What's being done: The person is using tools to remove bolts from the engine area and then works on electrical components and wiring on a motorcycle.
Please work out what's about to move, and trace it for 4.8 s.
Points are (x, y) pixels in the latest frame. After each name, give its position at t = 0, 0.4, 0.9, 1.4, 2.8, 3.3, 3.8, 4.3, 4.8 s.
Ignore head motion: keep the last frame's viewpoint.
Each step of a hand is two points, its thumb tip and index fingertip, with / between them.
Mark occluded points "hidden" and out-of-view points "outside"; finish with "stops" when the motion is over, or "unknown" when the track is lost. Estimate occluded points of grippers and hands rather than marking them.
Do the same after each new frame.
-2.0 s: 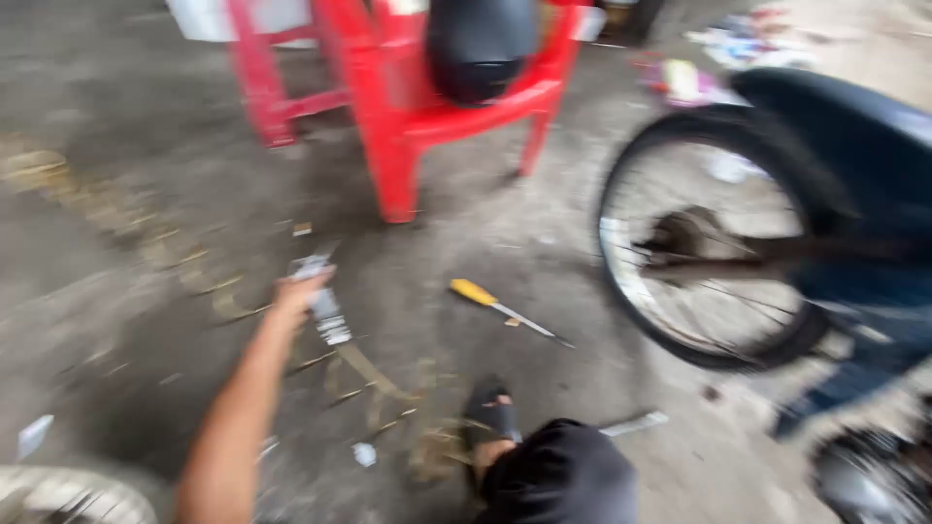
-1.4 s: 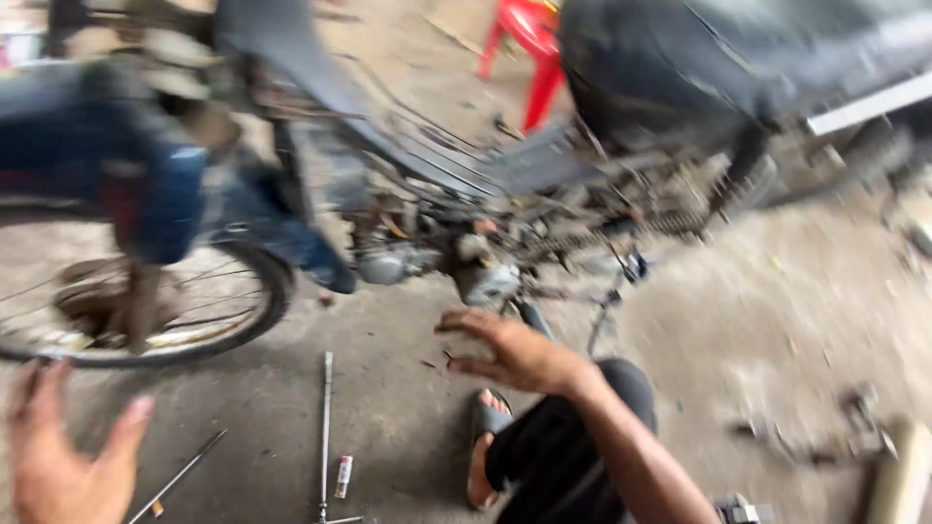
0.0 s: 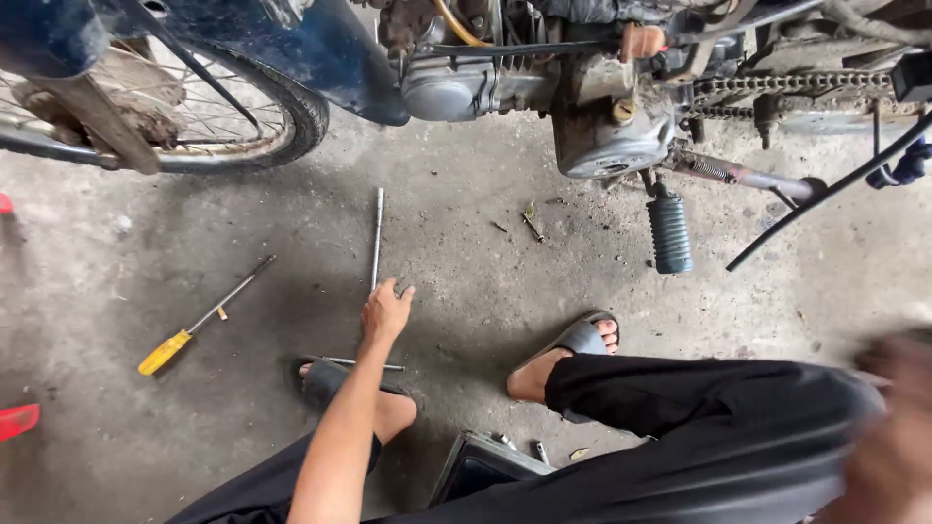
silver air blow gun with coiled hose: hidden hidden hidden hidden hidden outside outside outside (97, 372)
T-handle socket wrench: (376, 274) (376, 274) (370, 269) (415, 240) (594, 271) (429, 248) (426, 241) stops
long dark bolt: (533, 227) (533, 227) (528, 232) (589, 183) hidden hidden hidden (432, 245) (424, 215)
left hand: (411, 287)/(395, 281) (357, 315)/(347, 315) (377, 316)/(365, 313) (425, 275)/(435, 280) (563, 331)/(565, 327) (344, 220)/(359, 223) outside (305, 378)/(309, 378) (249, 320)/(251, 273)
right hand: (736, 335)/(742, 312) (543, 245)/(543, 227) (540, 242)/(533, 230) (599, 212)/(606, 201) (619, 178)/(613, 178) unknown

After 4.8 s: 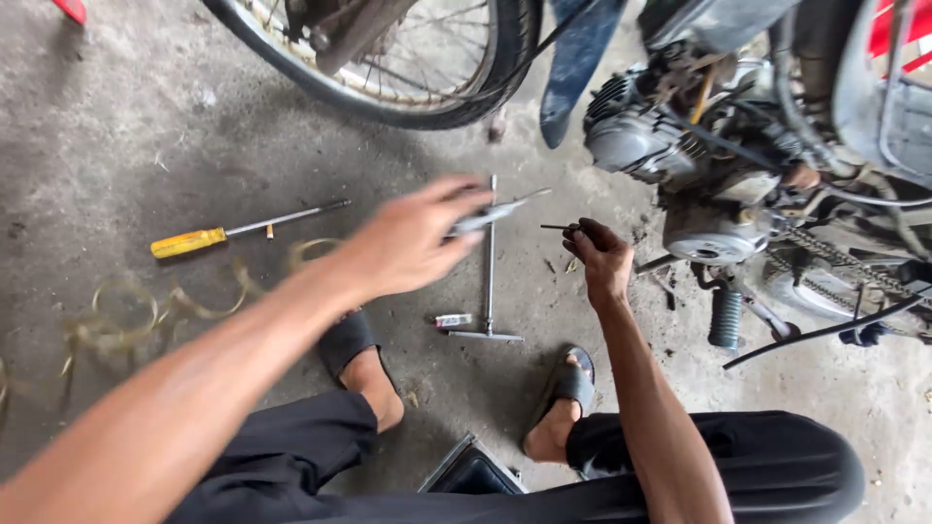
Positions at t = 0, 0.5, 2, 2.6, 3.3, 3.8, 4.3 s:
silver air blow gun with coiled hose: (478, 220) (592, 253) (567, 266) (571, 270) (552, 266) (506, 250) (499, 254)
long dark bolt: (558, 227) (584, 235) (578, 244) (581, 249) (584, 253) (614, 264) (681, 258)
left hand: (469, 242)/(488, 204) (590, 257)/(574, 235) (565, 268)/(551, 250) (578, 279)/(576, 262) (567, 269)/(563, 255) (527, 248)/(519, 239) (518, 248)/(509, 245)
right hand: (574, 234)/(580, 220) (595, 240)/(599, 229) (599, 249)/(599, 251) (601, 256)/(600, 259) (597, 265)/(602, 260) (629, 274)/(628, 270) (689, 275)/(693, 270)

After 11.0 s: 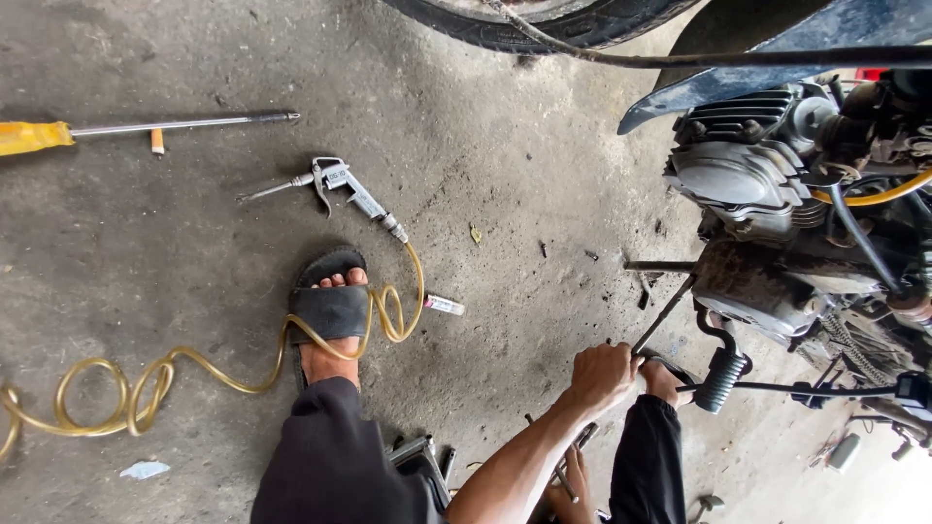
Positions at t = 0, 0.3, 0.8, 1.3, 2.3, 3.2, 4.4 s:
T-handle socket wrench: (629, 358) (636, 356) (614, 366) (576, 311) (680, 400) (637, 369) (598, 368)
small dark bolt: (591, 255) (591, 255) (588, 251) (742, 327) outside hidden hidden
left hand: (643, 360)/(630, 364) (640, 361)/(628, 362) (614, 379)/(607, 380) (593, 308)/(578, 319) (708, 397)/(689, 386) (659, 359)/(647, 366) (616, 350)/(607, 361)

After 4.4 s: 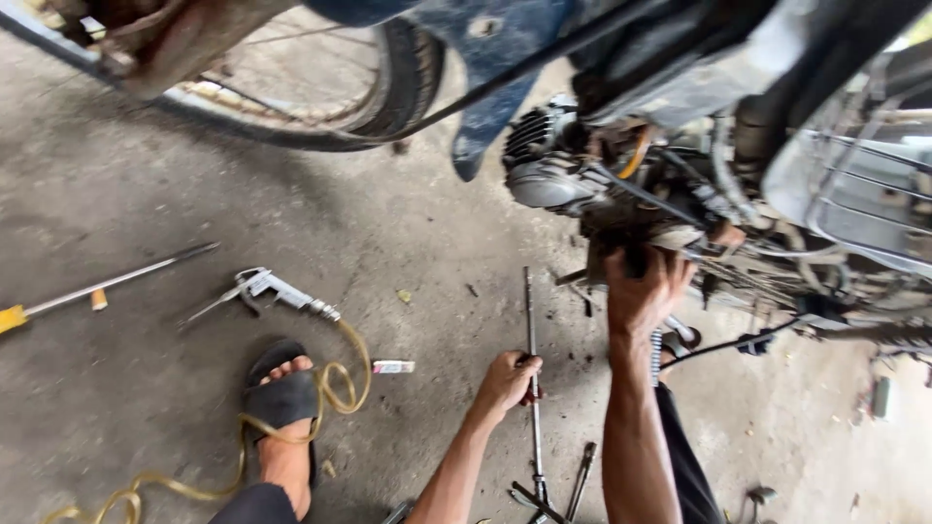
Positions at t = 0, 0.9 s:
right hand: (623, 249)/(640, 252) (689, 261)/(697, 257)

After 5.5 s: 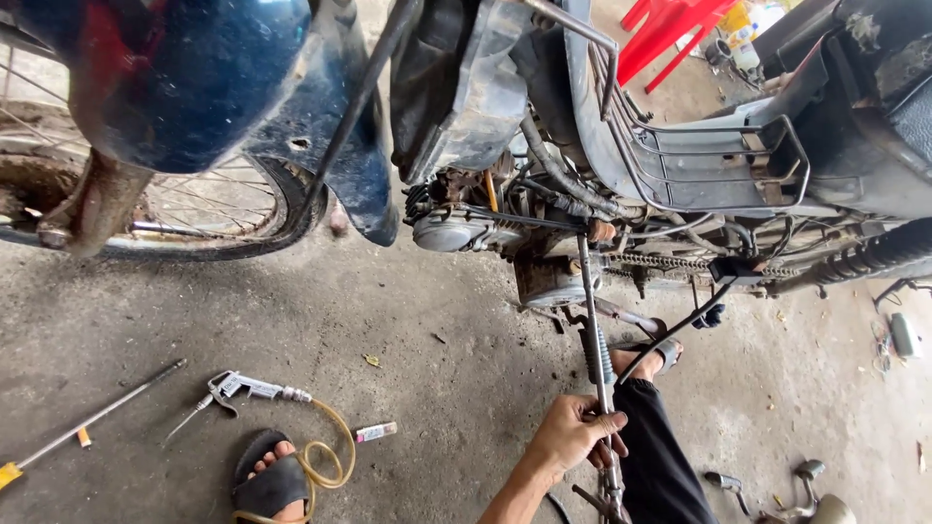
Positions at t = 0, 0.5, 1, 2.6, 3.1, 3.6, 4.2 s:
T-handle socket wrench: (600, 381) (594, 375) (594, 372) (596, 373) (602, 373) (548, 390) (419, 398)
left hand: (624, 418)/(618, 421) (617, 407)/(616, 415) (616, 404)/(615, 410) (613, 397)/(625, 408) (614, 391)/(625, 400) (557, 417)/(538, 433) (425, 406)/(433, 413)

